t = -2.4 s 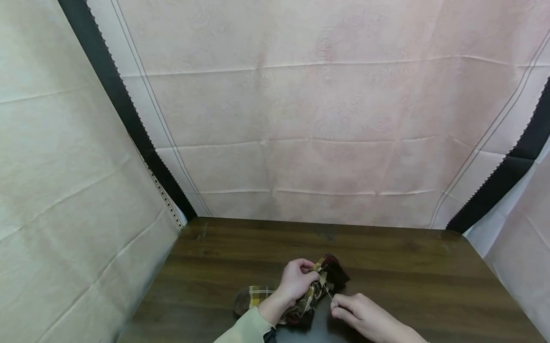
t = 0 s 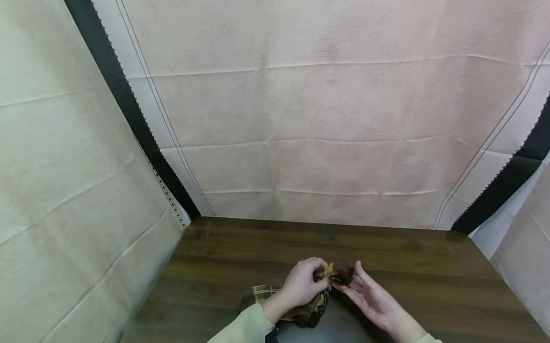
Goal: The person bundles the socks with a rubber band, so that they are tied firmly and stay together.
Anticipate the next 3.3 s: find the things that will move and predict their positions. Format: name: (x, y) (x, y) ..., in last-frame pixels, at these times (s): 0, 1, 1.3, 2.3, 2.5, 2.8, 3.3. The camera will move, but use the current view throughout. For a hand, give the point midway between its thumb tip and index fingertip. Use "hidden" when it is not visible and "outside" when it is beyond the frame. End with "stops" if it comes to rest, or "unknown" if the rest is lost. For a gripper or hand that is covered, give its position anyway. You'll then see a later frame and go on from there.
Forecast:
left hand: (327, 276) (335, 307) (333, 308) (319, 317) (318, 318) (319, 318) (314, 312)
right hand: (349, 268) (346, 287) (343, 288) (338, 296) (334, 300) (335, 301) (340, 296)

